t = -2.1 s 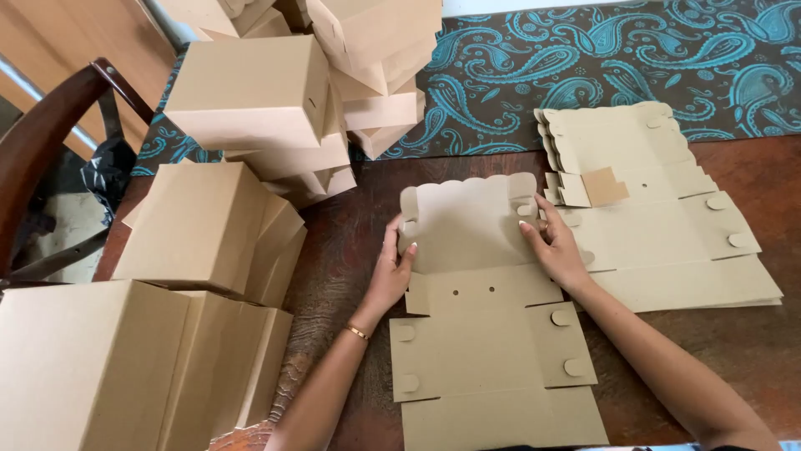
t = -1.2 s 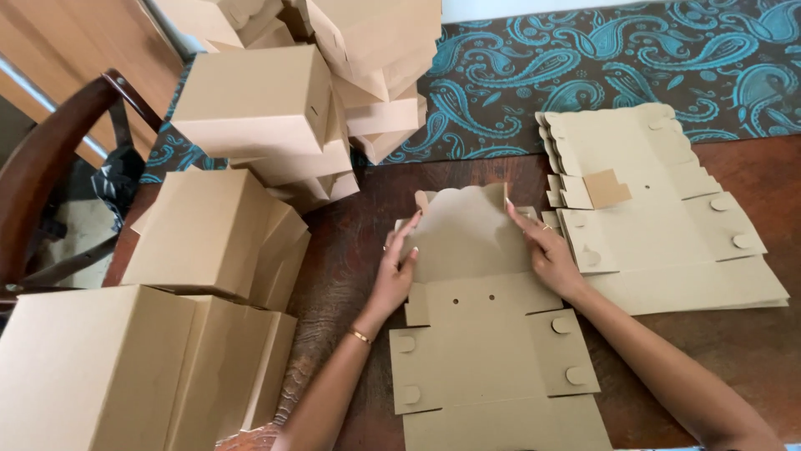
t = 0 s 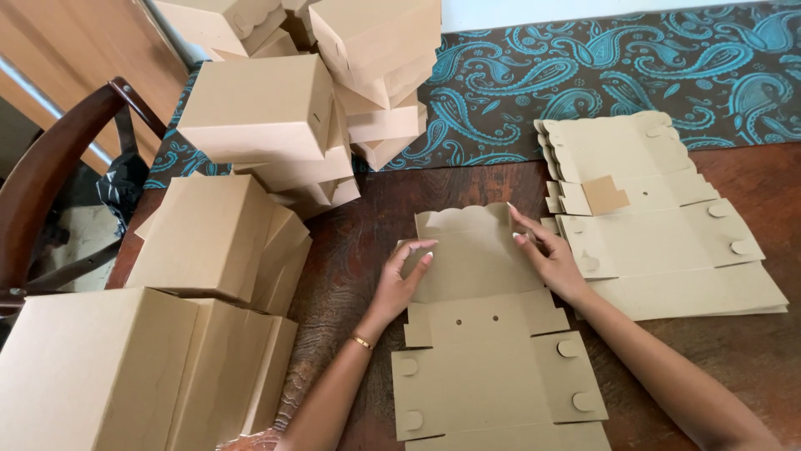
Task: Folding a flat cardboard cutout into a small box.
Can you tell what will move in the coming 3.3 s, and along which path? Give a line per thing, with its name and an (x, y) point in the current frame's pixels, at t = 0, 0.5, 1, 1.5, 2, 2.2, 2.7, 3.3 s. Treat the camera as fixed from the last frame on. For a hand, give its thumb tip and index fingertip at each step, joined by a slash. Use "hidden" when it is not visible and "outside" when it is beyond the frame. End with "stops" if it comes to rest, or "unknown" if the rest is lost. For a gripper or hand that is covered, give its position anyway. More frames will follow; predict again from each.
left hand: (430, 257)/(435, 242) (431, 259)/(436, 247) (401, 246)/(401, 241) (423, 252)/(425, 226) (399, 245)/(397, 219) (409, 245)/(409, 219) (404, 244)/(416, 233) (435, 246)/(424, 254)
right hand: (517, 237)/(510, 210) (520, 238)/(509, 211) (525, 235)/(514, 208) (527, 234)/(511, 212) (537, 231)/(527, 219) (524, 245)/(524, 222) (546, 220)/(519, 220) (510, 233)/(514, 239)

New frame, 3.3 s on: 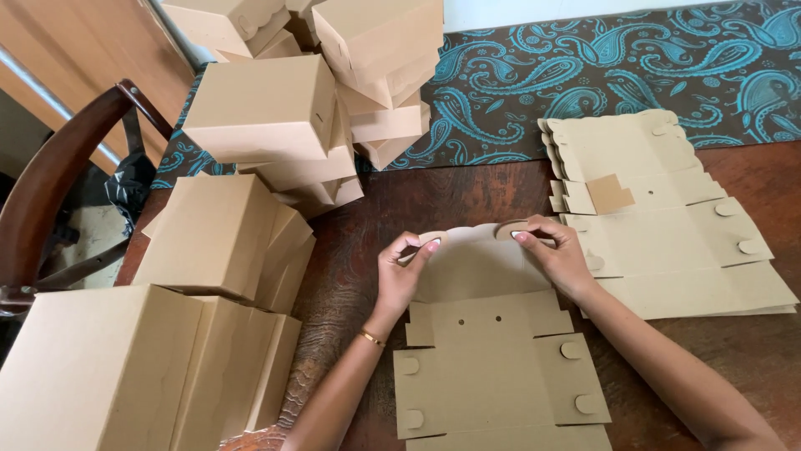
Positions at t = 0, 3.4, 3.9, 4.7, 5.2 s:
scalloped cardboard box cutout: (488, 336) (481, 327) (481, 328) (510, 244) (516, 218)
right hand: (514, 232)/(517, 238) (510, 241)/(502, 225) (510, 241)/(501, 227) (553, 177)/(561, 161) (625, 146)/(650, 119)

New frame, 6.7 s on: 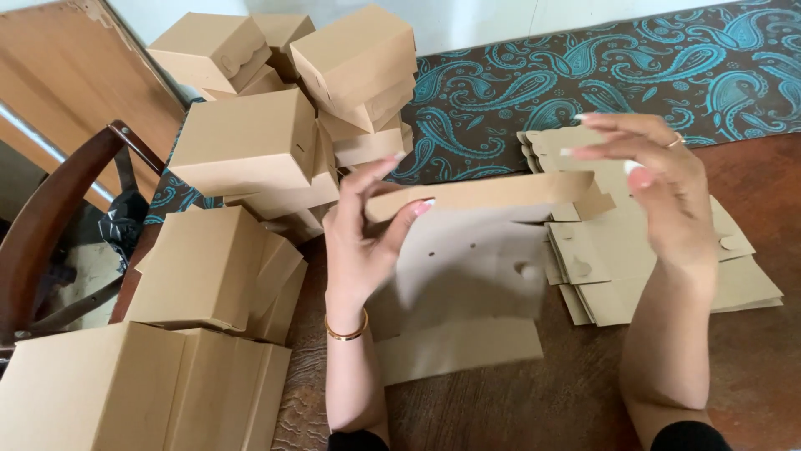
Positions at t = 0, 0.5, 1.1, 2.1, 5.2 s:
scalloped cardboard box cutout: (463, 266) (484, 285) (459, 279) (475, 220) (509, 209)
left hand: (424, 206)/(390, 165) (443, 223)/(459, 228) (422, 229)/(414, 195) (380, 203)/(389, 200) unknown
right hand: (633, 166)/(581, 154) (514, 207)/(496, 219) (531, 205)/(517, 208) (633, 163)/(626, 165) (595, 188)/(577, 192)

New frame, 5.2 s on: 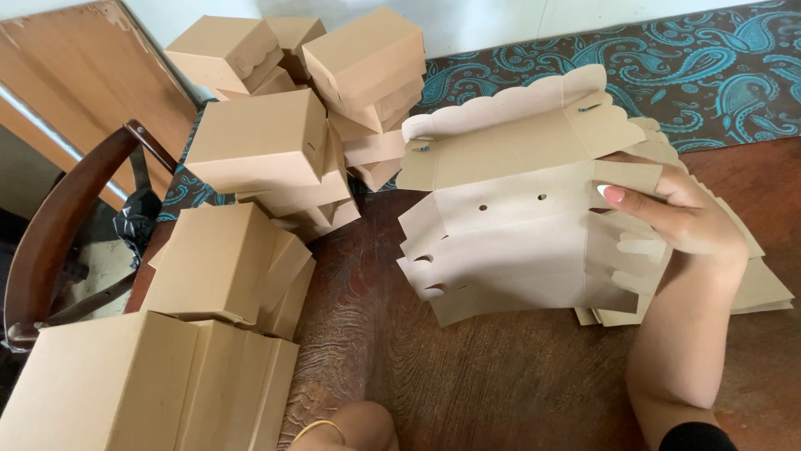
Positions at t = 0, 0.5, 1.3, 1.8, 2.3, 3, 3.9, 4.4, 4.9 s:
scalloped cardboard box cutout: (519, 210) (517, 212) (522, 192) (486, 204) (473, 185) (486, 195) (456, 170) (510, 163) (497, 168)
right hand: (607, 190)/(589, 194) (606, 191)/(582, 188) (624, 180)/(606, 151) (571, 193)/(569, 206) (598, 226)/(547, 186) (542, 197)/(559, 218) (522, 239)/(526, 244) (544, 199)/(542, 203) (570, 192)/(557, 215)

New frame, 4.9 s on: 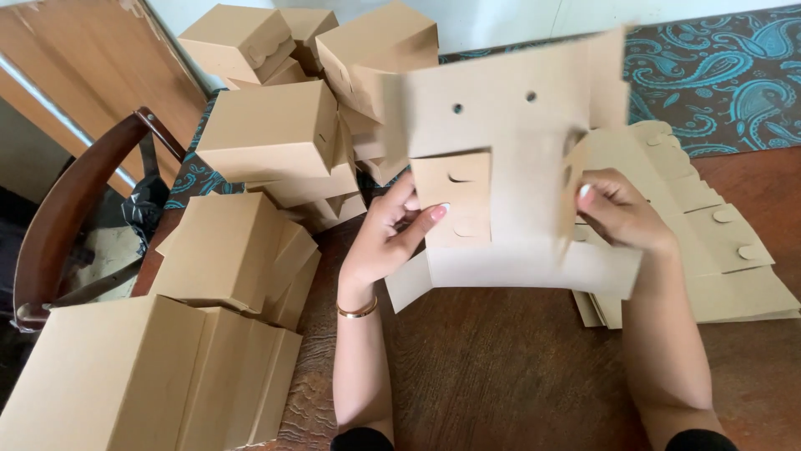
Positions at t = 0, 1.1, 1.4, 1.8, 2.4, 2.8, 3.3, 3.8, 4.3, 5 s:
scalloped cardboard box cutout: (507, 163) (509, 107) (529, 107) (555, 200) (514, 207) (507, 207) (496, 205) (495, 214) (501, 229) (502, 191)
left hand: (440, 209)/(445, 186) (451, 188)/(444, 138) (437, 208)/(438, 162) (393, 341)/(456, 216) (419, 186)/(418, 150) (456, 190)/(403, 140) (419, 172)/(364, 134) (472, 210)/(476, 163) (440, 197)/(447, 174) (407, 181)/(378, 132)
right hand: (579, 190)/(564, 212) (547, 209)/(528, 230) (603, 215)/(565, 179) (671, 149)/(610, 113) (582, 147)/(577, 150) (573, 196)/(578, 109) (592, 167)/(598, 132) (529, 196)/(508, 178) (526, 194)/(495, 187) (605, 150)/(624, 113)

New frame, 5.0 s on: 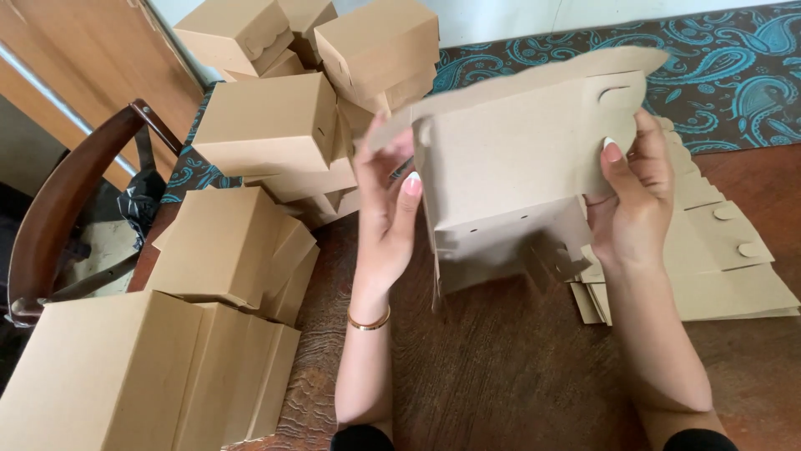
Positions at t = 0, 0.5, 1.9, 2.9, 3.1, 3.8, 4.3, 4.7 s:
scalloped cardboard box cutout: (507, 188) (514, 200) (511, 228) (514, 263) (504, 266) (498, 247) (507, 212) (516, 193)
left hand: (411, 178)/(381, 127) (446, 181)/(396, 124) (426, 189)/(419, 176) (429, 227)/(462, 185) (454, 204)/(453, 176) (460, 203)/(462, 202) (449, 209)/(457, 157) (444, 183)/(450, 158)
right hand: (612, 147)/(632, 110) (592, 160)/(633, 85) (638, 198)/(602, 170) (596, 173)/(568, 168) (557, 180)/(574, 136) (558, 192)/(563, 185) (624, 146)/(634, 136) (662, 127)/(618, 91)

